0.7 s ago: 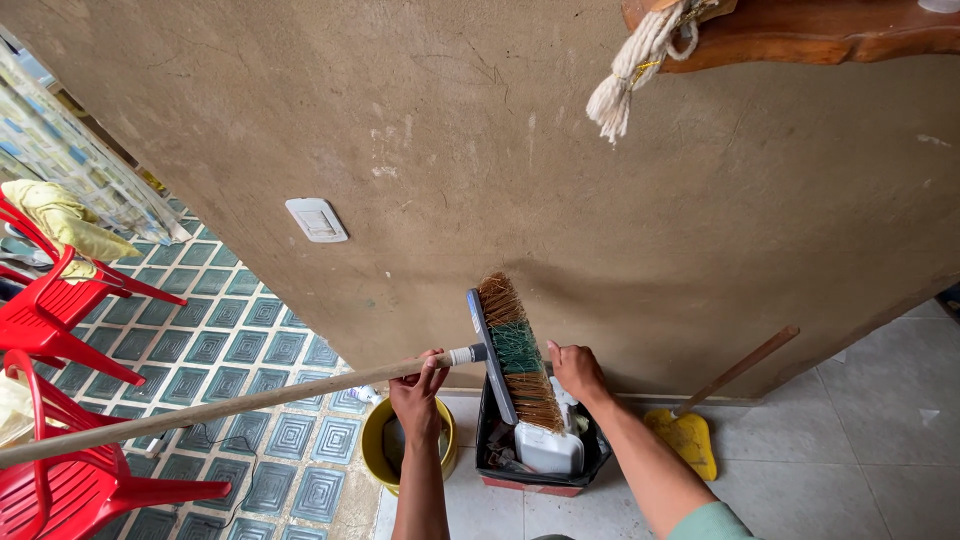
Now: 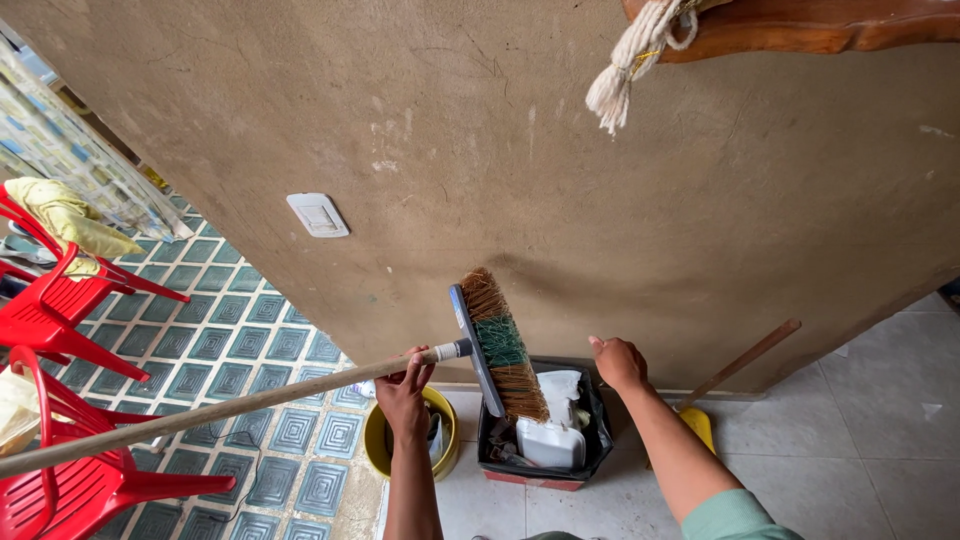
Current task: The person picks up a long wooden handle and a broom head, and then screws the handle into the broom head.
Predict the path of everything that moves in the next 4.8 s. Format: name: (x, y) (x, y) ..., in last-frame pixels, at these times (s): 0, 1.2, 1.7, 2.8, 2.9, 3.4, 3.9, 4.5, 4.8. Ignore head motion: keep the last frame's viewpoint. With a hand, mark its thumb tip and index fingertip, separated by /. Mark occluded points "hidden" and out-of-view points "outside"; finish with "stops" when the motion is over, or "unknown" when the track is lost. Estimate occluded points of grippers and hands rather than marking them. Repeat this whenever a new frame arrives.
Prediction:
right hand: (591, 336)/(599, 359) (515, 346)/(528, 360) (576, 331)/(586, 356) (568, 371)/(569, 372) (576, 363)/(578, 365) (605, 350)/(609, 334) (553, 377)/(563, 383) (588, 342)/(592, 340) (568, 352)/(571, 343)

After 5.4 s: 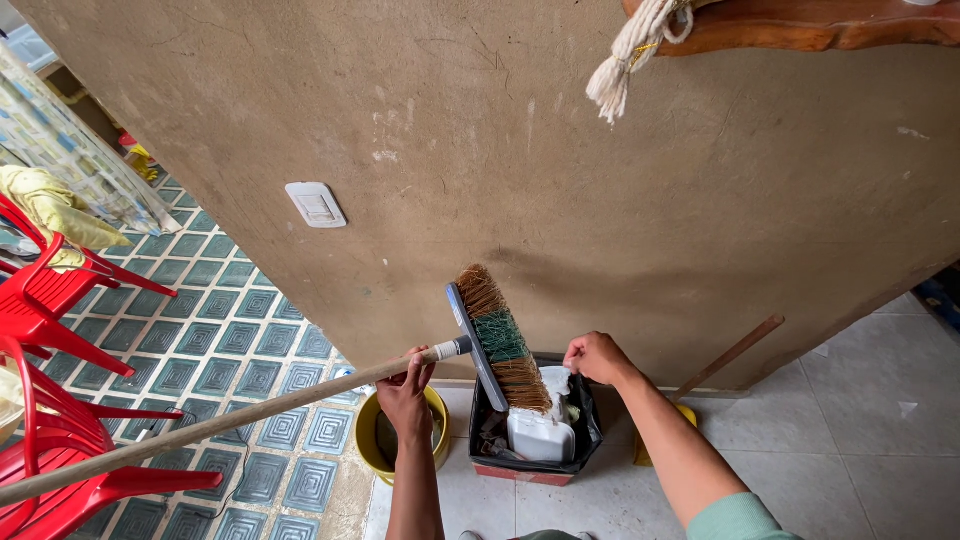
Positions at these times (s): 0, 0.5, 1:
right hand: (568, 364)/(569, 365) (576, 346)/(576, 341) (533, 402)/(542, 401)

